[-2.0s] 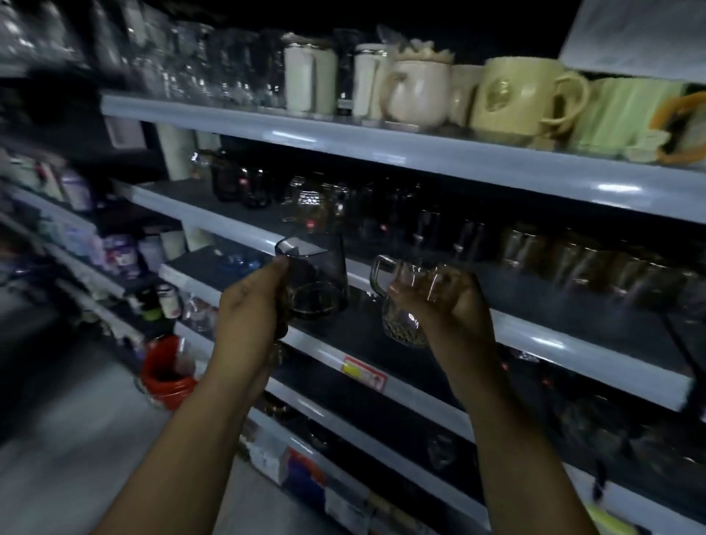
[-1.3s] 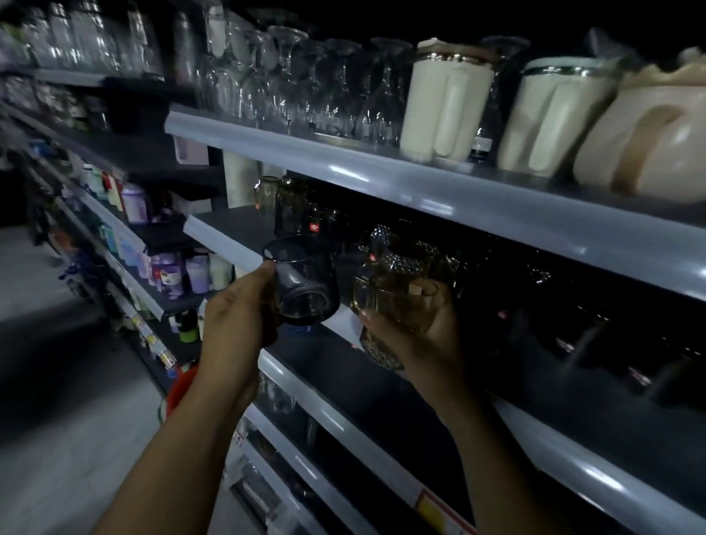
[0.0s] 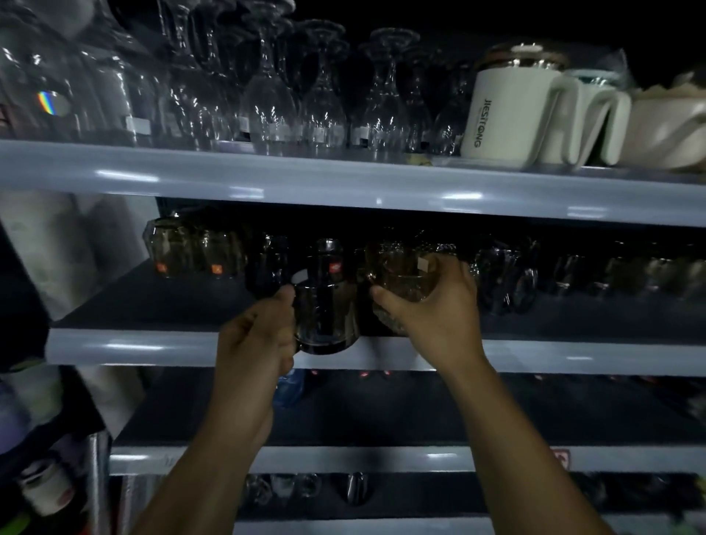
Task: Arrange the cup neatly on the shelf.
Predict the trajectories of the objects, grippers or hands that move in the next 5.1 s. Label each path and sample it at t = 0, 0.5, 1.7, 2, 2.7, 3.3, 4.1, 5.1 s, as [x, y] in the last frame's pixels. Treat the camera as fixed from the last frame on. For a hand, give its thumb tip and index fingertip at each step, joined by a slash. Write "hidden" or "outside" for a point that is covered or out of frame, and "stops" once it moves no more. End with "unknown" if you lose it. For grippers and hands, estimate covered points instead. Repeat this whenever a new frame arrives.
smoky grey glass mug: [324, 312] [328, 306] [354, 304] [401, 300] [613, 324] [621, 299] [601, 296] hidden
left hand: [286, 292]/[291, 317] [294, 285]/[270, 324] [323, 284]/[305, 319] [376, 278]/[355, 313] [612, 299]/[613, 332] [646, 282]/[656, 304] [629, 299]/[622, 287] outside
right hand: [373, 290]/[416, 259] [374, 304]/[396, 246] [405, 284]/[413, 242] [455, 322]/[464, 299] [667, 347]/[665, 320] [642, 314]/[654, 294] [619, 300]/[631, 287] outside

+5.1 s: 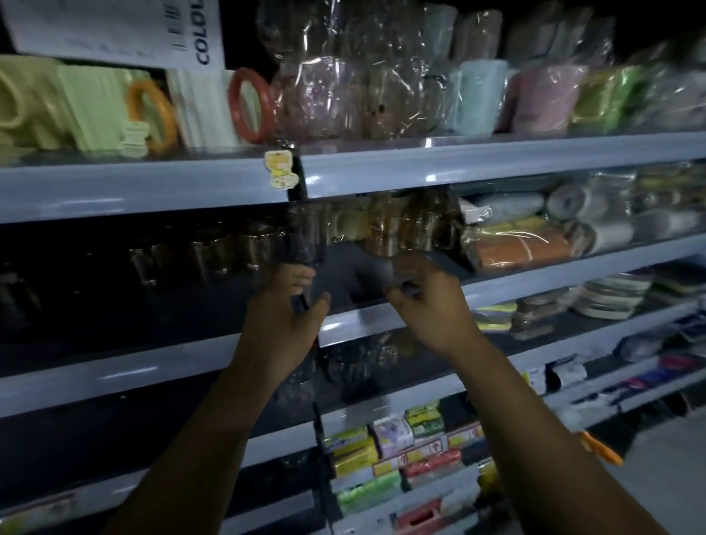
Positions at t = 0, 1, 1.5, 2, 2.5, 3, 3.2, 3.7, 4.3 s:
smooth amber glass mug: [385, 228] [395, 223] [388, 245] [320, 261] [175, 289] [138, 289] [155, 290] [161, 282] [172, 281]
smooth amber glass mug: [421, 224] [434, 219] [432, 222] [391, 237] [256, 267] [225, 275] [235, 275] stops
left hand: [328, 292]/[316, 276] [428, 230]/[430, 241] [389, 236]/[401, 241] [304, 248]/[318, 272] [109, 278]/[144, 301] [116, 294]/[105, 305] [141, 296]/[121, 306] [137, 304]/[127, 310] [153, 308]/[144, 302]
right hand: [390, 287]/[395, 269] [444, 232]/[433, 220] [431, 234]/[432, 239] [421, 218]/[421, 234] [287, 244]/[278, 267] [238, 259]/[236, 280] [242, 268]/[244, 281] [234, 280]/[247, 275] [230, 277]/[243, 286]

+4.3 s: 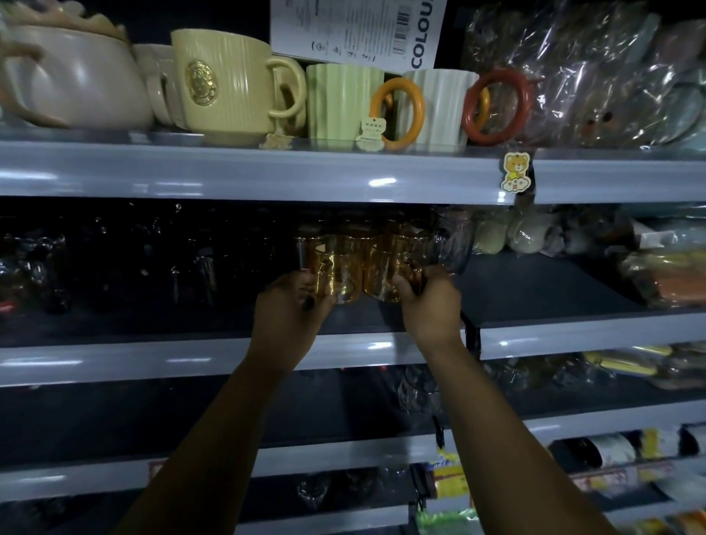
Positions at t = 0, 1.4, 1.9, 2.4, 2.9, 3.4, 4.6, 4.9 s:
tall clear glass mug with red sticker: [452, 239] [460, 253] [496, 295] [365, 351] [32, 491] outside [102, 260] [110, 260]
left hand: [334, 294]/[325, 288] [437, 291]/[433, 273] [512, 316]/[476, 278] [424, 375]/[363, 331] [38, 514]/[41, 445] outside [46, 292]/[43, 292] [47, 302]/[41, 294]
right hand: [397, 274]/[410, 284] [484, 247]/[470, 260] [564, 278]/[593, 321] [431, 292]/[398, 320] [86, 388]/[53, 428] outside/[14, 389] [99, 270]/[100, 278] [101, 272]/[104, 275]

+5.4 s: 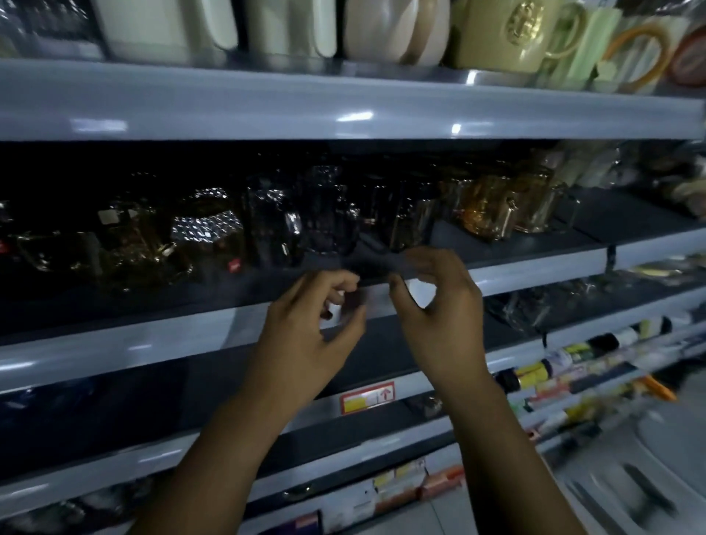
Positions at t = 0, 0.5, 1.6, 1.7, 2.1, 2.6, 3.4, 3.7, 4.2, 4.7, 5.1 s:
clear glass tumbler: [534, 305] [534, 305] [529, 306] [529, 305] [530, 305] [542, 306] [571, 475] outside outside outside outside
clear glass tumbler: [569, 294] [569, 294] [572, 294] [567, 295] [569, 298] [587, 295] [567, 395] [498, 453] [299, 519] [60, 510] outside
left hand: [362, 310]/[357, 283] [531, 378]/[518, 348] [543, 320]/[531, 302] [546, 319]/[531, 307] [549, 322]/[524, 291] [572, 313]/[530, 298] [573, 467]/[552, 442] outside outside outside outside
right hand: [396, 276]/[404, 253] [566, 367]/[572, 332] [574, 308]/[572, 287] [567, 311]/[564, 290] [566, 316]/[571, 301] [579, 308]/[578, 285] [574, 399]/[543, 402] [508, 471]/[469, 452] outside/[266, 495] outside/[57, 466] outside

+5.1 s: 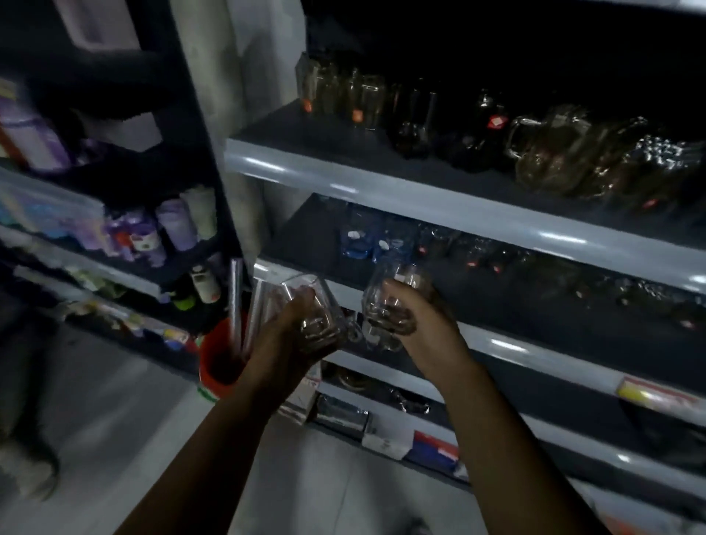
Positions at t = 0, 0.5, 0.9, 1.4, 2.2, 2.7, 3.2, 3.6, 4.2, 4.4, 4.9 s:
clear glass tumbler: [310, 313] [267, 258] [333, 284] [375, 305] [436, 258] [438, 268] [430, 256] stops
clear glass tumbler: [395, 297] [365, 271] [432, 307] [468, 337] [487, 274] [482, 279] [473, 265] stops
left hand: [312, 295]/[331, 299] [261, 240]/[287, 249] [336, 270]/[356, 279] [388, 302]/[392, 299] [452, 286]/[432, 260] [422, 293]/[418, 281] [432, 288]/[419, 260] [427, 286]/[412, 267] [479, 350]/[481, 320] [591, 417]/[596, 383] outside
right hand: [385, 287]/[385, 276] [341, 262]/[353, 251] [413, 295]/[428, 277] [444, 328]/[477, 317] [464, 285]/[495, 268] [478, 291]/[492, 281] [471, 282]/[482, 274] [469, 283]/[477, 278] [521, 361]/[551, 342] [651, 438]/[692, 423] outside

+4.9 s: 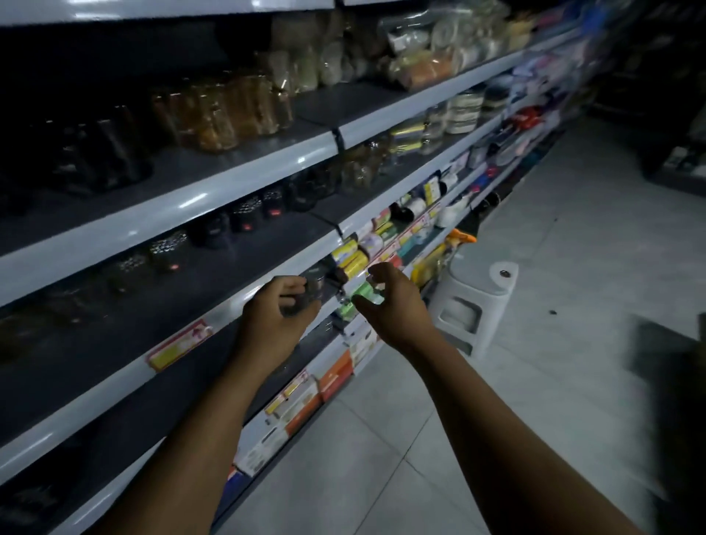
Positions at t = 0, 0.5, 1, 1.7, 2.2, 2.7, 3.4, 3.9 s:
clear glass tumbler: hidden [352, 178] [352, 178] [349, 184] [343, 187] [339, 204] [214, 380] outside
amber glass tumbler: hidden [372, 161] [372, 161] [373, 162] [371, 162] [366, 174] [264, 290] [66, 373]
left hand: [317, 303]/[307, 283] [363, 234]/[358, 226] [368, 187]/[363, 169] [372, 184]/[347, 165] [371, 186]/[340, 176] [359, 191]/[335, 190] [229, 357]/[208, 368] outside
right hand: [355, 296]/[369, 269] [389, 225]/[400, 213] [388, 179]/[392, 168] [377, 172]/[372, 169] [366, 176]/[369, 153] [362, 180]/[356, 171] [254, 303]/[245, 282] [37, 402]/[46, 361]

